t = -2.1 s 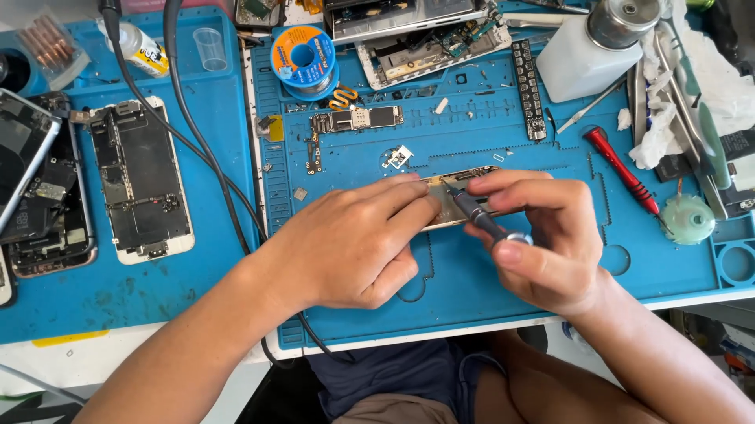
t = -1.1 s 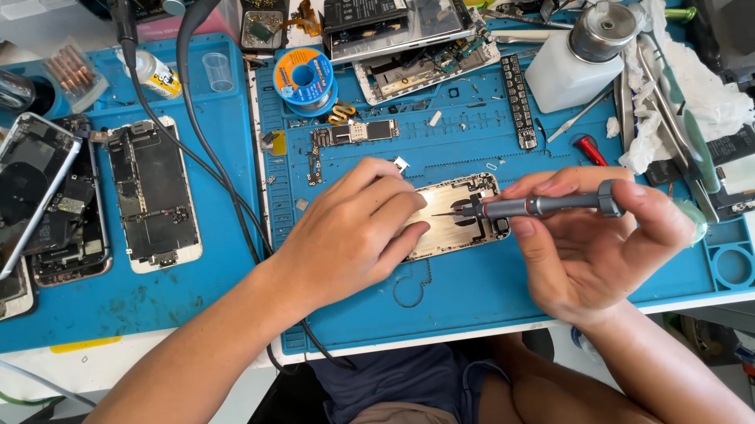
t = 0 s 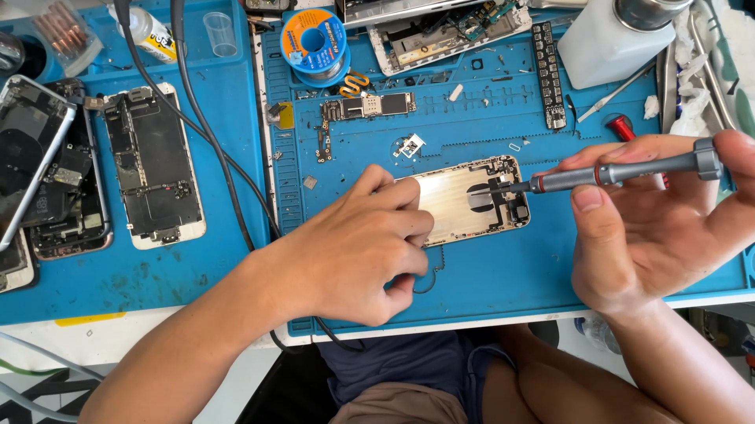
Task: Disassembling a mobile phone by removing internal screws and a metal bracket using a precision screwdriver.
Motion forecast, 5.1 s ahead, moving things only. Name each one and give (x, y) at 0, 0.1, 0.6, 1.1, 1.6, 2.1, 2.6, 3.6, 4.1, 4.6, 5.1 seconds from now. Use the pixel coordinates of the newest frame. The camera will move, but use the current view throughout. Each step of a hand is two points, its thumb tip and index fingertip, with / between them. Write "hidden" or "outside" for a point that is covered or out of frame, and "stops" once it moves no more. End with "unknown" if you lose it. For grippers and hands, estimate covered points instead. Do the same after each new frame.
gold phone rear housing: (454, 204) (454, 204) (462, 206) (468, 219) (467, 219) (463, 219) (459, 223) (460, 222) (464, 221) (459, 219) (458, 216)
grey precision screwdriver: (611, 174) (610, 171) (607, 171) (593, 191) (578, 191) (527, 252) (530, 255) (521, 257) (523, 256) (523, 255) (531, 252)
left hand: (408, 274)/(389, 283) (426, 258)/(428, 259) (444, 254)/(438, 206) (436, 247)/(440, 223) (436, 249)/(440, 225) (437, 249)/(436, 228) (430, 247)/(422, 242) (462, 261)/(425, 228) (462, 258)/(425, 232) (449, 262)/(447, 201) (442, 267)/(463, 160)
right hand: (592, 187)/(726, 147) (597, 182)/(726, 141) (591, 176)/(719, 165) (579, 192)/(696, 181) (565, 194)/(673, 184) (536, 300)/(551, 269) (534, 303)/(564, 300) (521, 296)/(540, 322) (541, 307)/(553, 330) (551, 320)/(552, 316) (543, 295)/(564, 309)

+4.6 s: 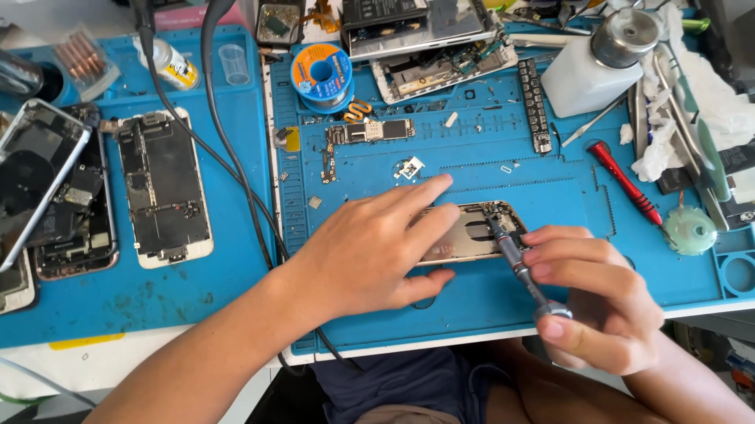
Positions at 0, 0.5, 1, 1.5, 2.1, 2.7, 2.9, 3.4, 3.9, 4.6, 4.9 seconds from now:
grey precision screwdriver: (519, 266) (526, 264) (526, 260) (523, 258) (513, 263) (511, 259) (508, 262) (604, 229) (584, 243) (621, 215) (621, 215)
left hand: (449, 276)/(446, 218) (442, 281)/(461, 180) (452, 283)/(462, 206) (452, 280)/(452, 216) (469, 280)/(456, 215) (469, 276)/(456, 214) (468, 277)/(456, 215) (459, 281)/(450, 228) (466, 244)/(454, 249) (421, 313)/(404, 320) (417, 311)/(407, 318)
right hand: (548, 327)/(549, 323) (539, 304)/(559, 316) (554, 314)/(580, 275) (551, 307)/(553, 265) (529, 308)/(531, 255) (530, 302)/(519, 249) (525, 305)/(514, 240) (575, 235)/(716, 232) (552, 256)/(687, 237) (600, 219)/(627, 218) (598, 216)/(633, 218)

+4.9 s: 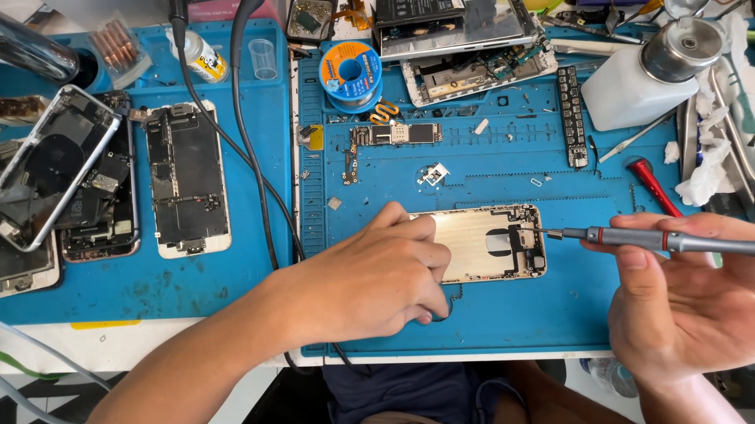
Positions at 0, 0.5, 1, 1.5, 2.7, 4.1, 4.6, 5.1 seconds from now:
gold phone rear housing: (470, 245) (479, 245) (493, 244) (491, 244) (480, 246) (492, 249) (487, 247) (472, 243)
grey precision screwdriver: (663, 240) (658, 235) (646, 249) (627, 244) (572, 291) (590, 284) (596, 285) (573, 291)
left hand: (433, 323)/(423, 330) (455, 295)/(459, 240) (466, 270)/(467, 254) (463, 270)/(467, 254) (462, 282)/(453, 254) (453, 266)/(446, 283) (435, 291)/(445, 281) (432, 311)/(432, 299)
right hand: (636, 239)/(676, 245) (630, 236)/outside (617, 248)/outside (604, 249)/(733, 256) (571, 328)/(602, 305) (585, 290)/(645, 337) (590, 303)/(653, 343) (572, 316)/(601, 351)

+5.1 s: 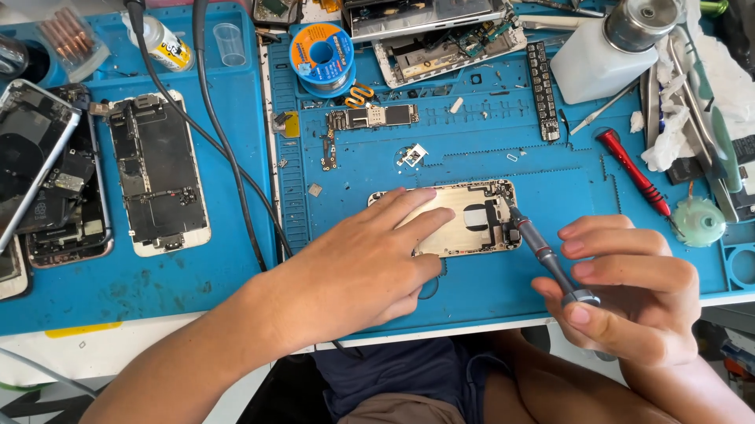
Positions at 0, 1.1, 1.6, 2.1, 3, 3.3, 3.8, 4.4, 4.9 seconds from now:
grey precision screwdriver: (547, 258) (538, 248) (533, 251) (526, 250) (540, 254) (542, 255) (542, 248) (550, 240) (547, 241)
left hand: (416, 289)/(415, 278) (401, 168)/(404, 104) (450, 266)/(445, 202) (442, 245)/(438, 218) (437, 236)/(423, 234) (439, 244)/(430, 231) (441, 246)/(439, 225) (435, 248)/(431, 234) (437, 248)/(432, 232)
right hand: (547, 283)/(574, 311) (540, 279)/(560, 302) (528, 281)/(564, 299) (514, 282)/(534, 288) (540, 281)/(613, 304) (544, 286)/(592, 311) (535, 251)/(590, 297) (539, 244)/(611, 281) (535, 243)/(609, 277)

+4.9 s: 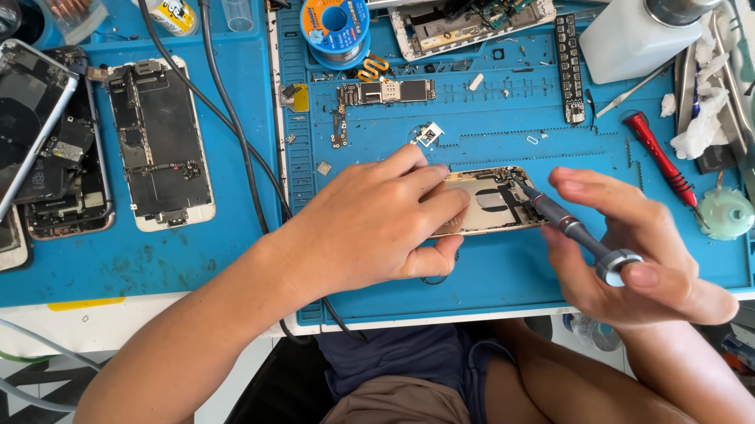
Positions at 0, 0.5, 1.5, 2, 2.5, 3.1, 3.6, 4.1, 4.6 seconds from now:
grey precision screwdriver: (572, 227) (613, 237) (622, 231) (658, 206) (654, 203) (651, 200) (689, 188) (577, 181) (558, 192)
left hand: (452, 232)/(446, 215) (453, 236)/(444, 224) (480, 213)/(466, 218) (435, 262)/(427, 276) (420, 260)/(409, 278) (418, 272)/(402, 293) (459, 238)/(436, 240) (433, 184)/(439, 185) (434, 189)/(475, 173)
right hand: (556, 230)/(644, 267) (572, 225)/(642, 210) (571, 230)/(743, 224) (611, 190)/(656, 193) (609, 185)/(644, 194) (610, 184)/(642, 191) (668, 186)/(741, 174) (544, 182)/(557, 146) (542, 183)/(536, 175)

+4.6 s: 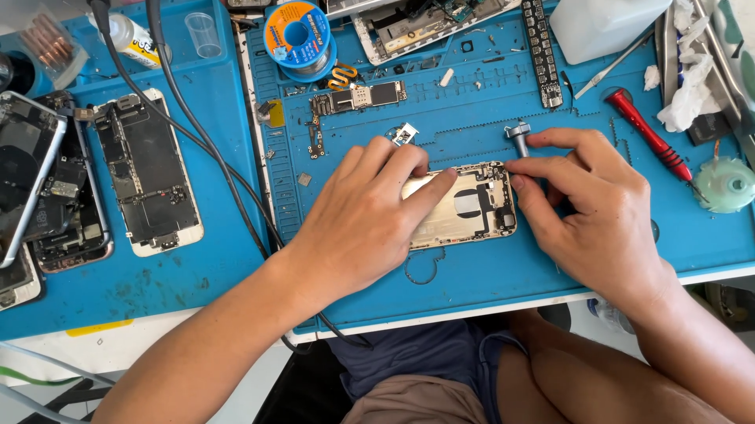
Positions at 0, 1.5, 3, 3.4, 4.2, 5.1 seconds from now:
small black metal bracket: hidden (477, 184) (456, 102) stops
left hand: (411, 190)/(449, 170) (435, 196)/(444, 183) (413, 167)/(408, 167) (444, 219)/(435, 204) (441, 249)/(421, 210) (443, 242)/(453, 190)
right hand: (521, 174)/(514, 166) (498, 188)/(493, 180) (503, 205)/(508, 179) (537, 181)/(520, 173) (496, 181)/(491, 181) (490, 185)/(484, 184)

